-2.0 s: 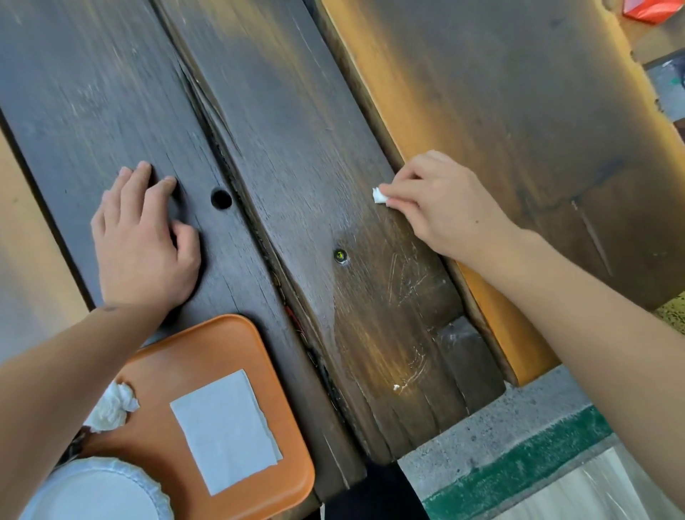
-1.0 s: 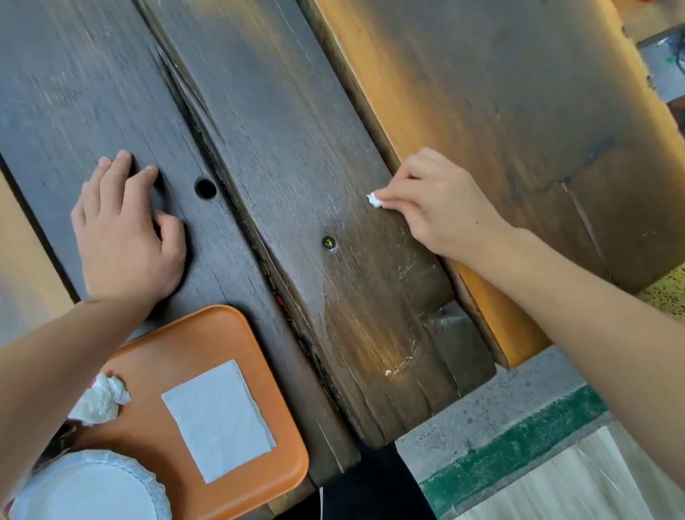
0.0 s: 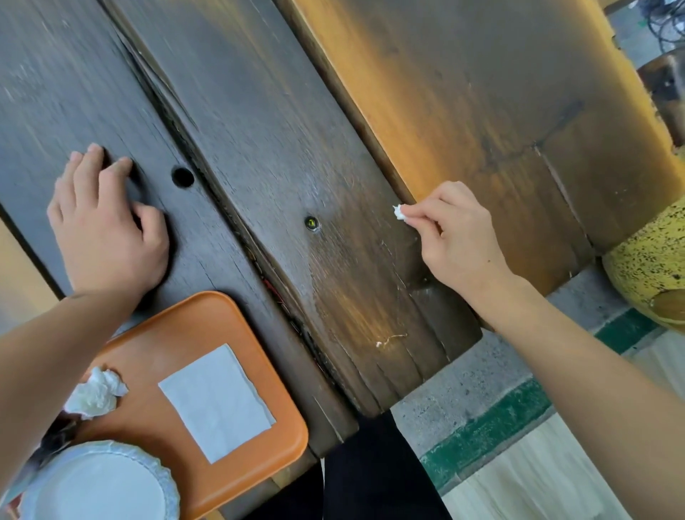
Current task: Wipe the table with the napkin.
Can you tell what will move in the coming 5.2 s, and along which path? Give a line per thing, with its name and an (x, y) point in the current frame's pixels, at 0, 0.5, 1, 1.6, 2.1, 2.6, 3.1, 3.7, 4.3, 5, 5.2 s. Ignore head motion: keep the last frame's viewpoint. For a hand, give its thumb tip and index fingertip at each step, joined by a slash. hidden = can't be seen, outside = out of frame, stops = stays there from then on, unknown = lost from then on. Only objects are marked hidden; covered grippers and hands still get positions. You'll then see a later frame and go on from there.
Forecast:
small wadded white napkin: (399, 212) (389, 331) (353, 342) (350, 315) (364, 195) (392, 345) (424, 225) (435, 259) (417, 226) (433, 245) (420, 223)
right hand: (415, 212)/(410, 213) (401, 340)/(397, 331) (357, 349)/(355, 354) (380, 308)/(357, 312) (378, 193)/(372, 189) (410, 338)/(394, 340) (434, 231)/(429, 219) (445, 270)/(444, 264) (427, 243)/(421, 229) (439, 254)/(436, 240) (429, 223)/(424, 217)

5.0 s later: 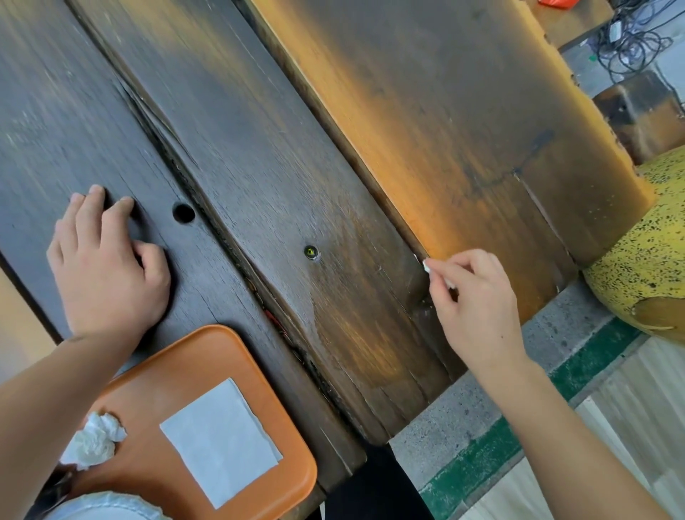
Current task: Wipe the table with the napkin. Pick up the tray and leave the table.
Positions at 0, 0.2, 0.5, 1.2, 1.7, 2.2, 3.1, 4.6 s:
small wadded white napkin: (428, 268) (415, 248) (416, 249) (422, 260) (422, 245) (429, 277) (253, 354) (208, 361)
orange plastic tray: (166, 442) (166, 442) (166, 442) (166, 442) (166, 442) (166, 442) (166, 442) (136, 501)
left hand: (138, 244)/(118, 203) (139, 243)/(121, 202) (139, 243)/(122, 203) (138, 244)/(123, 203) (138, 244)/(122, 203) (140, 244)/(124, 204) (137, 246)/(119, 206) outside
right hand: (435, 276)/(430, 263) (423, 247)/(418, 241) (422, 239)/(412, 241) (428, 251)/(418, 251) (435, 243)/(423, 238) (440, 287)/(438, 279) (268, 349)/(254, 345) (272, 409)/(271, 385)

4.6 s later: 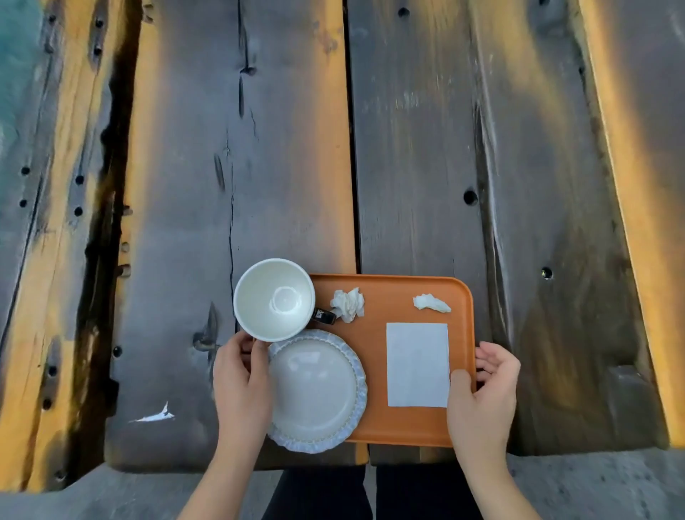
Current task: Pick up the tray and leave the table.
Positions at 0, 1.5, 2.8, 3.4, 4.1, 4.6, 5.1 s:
small wadded white napkin: (431, 303) (532, 362) outside outside outside outside outside
orange plastic tray: (364, 359) outside hidden outside outside outside outside
white cup with black handle: (274, 300) outside outside outside outside outside outside
blue-rimmed plate: (312, 390) outside outside outside outside outside outside
flat folded white napkin: (417, 365) outside outside outside outside outside outside
crumpled white tissue ball: (347, 305) (359, 471) outside outside outside outside outside
left hand: (258, 339)/(265, 339) outside outside unknown
right hand: (459, 366)/(480, 346) outside outside outside outside outside outside

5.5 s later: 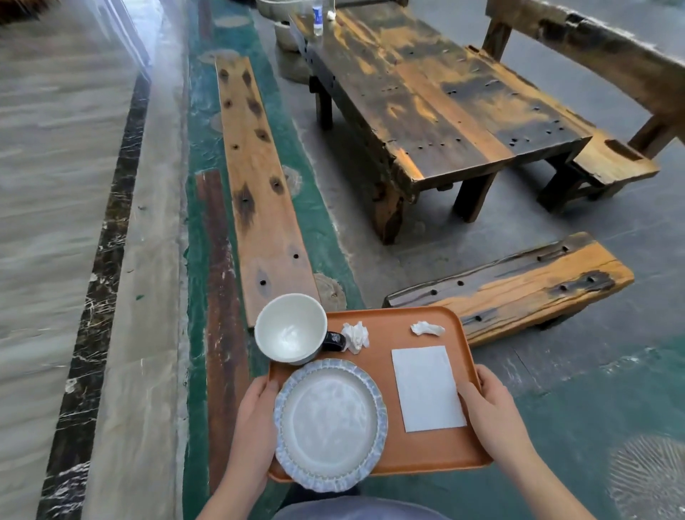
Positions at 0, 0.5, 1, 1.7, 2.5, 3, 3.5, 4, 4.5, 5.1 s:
small wadded white napkin: (427, 329) (383, 215) (385, 146) (378, 87) (360, 54) (370, 47) (379, 65) (381, 82) (385, 92) (385, 92)
orange plastic tray: (377, 391) (337, 244) (353, 163) (349, 96) (331, 54) (342, 41) (355, 51) (359, 69) (364, 79) (364, 79)
white cup with black handle: (291, 328) (284, 214) (305, 149) (315, 88) (315, 46) (336, 31) (360, 43) (364, 60) (368, 66) (368, 66)
blue-rimmed plate: (331, 425) (306, 270) (328, 185) (330, 111) (315, 64) (326, 46) (341, 54) (347, 70) (352, 75) (352, 75)
flat folded white napkin: (428, 388) (375, 245) (382, 165) (372, 98) (348, 59) (354, 49) (360, 63) (363, 81) (367, 91) (367, 91)
crumpled white tissue ball: (354, 337) (329, 218) (343, 150) (344, 89) (335, 50) (349, 38) (366, 51) (370, 69) (374, 78) (374, 78)
left hand: (278, 375)/(292, 385) (271, 234)/(280, 233) (299, 158)/(309, 160) (310, 93)/(316, 94) (303, 44)/(308, 48) (321, 29)/(322, 34) (346, 43)/(344, 44) (352, 60)/(349, 60) (355, 68)/(352, 68) (354, 65)/(352, 68)
right hand: (456, 371)/(448, 376) (397, 241)/(392, 238) (397, 162)/(396, 164) (387, 90)/(383, 96) (364, 58)/(358, 63) (366, 49)/(360, 51) (369, 56)/(364, 60) (372, 76)/(370, 78) (374, 88)/(376, 91) (374, 91)/(376, 92)

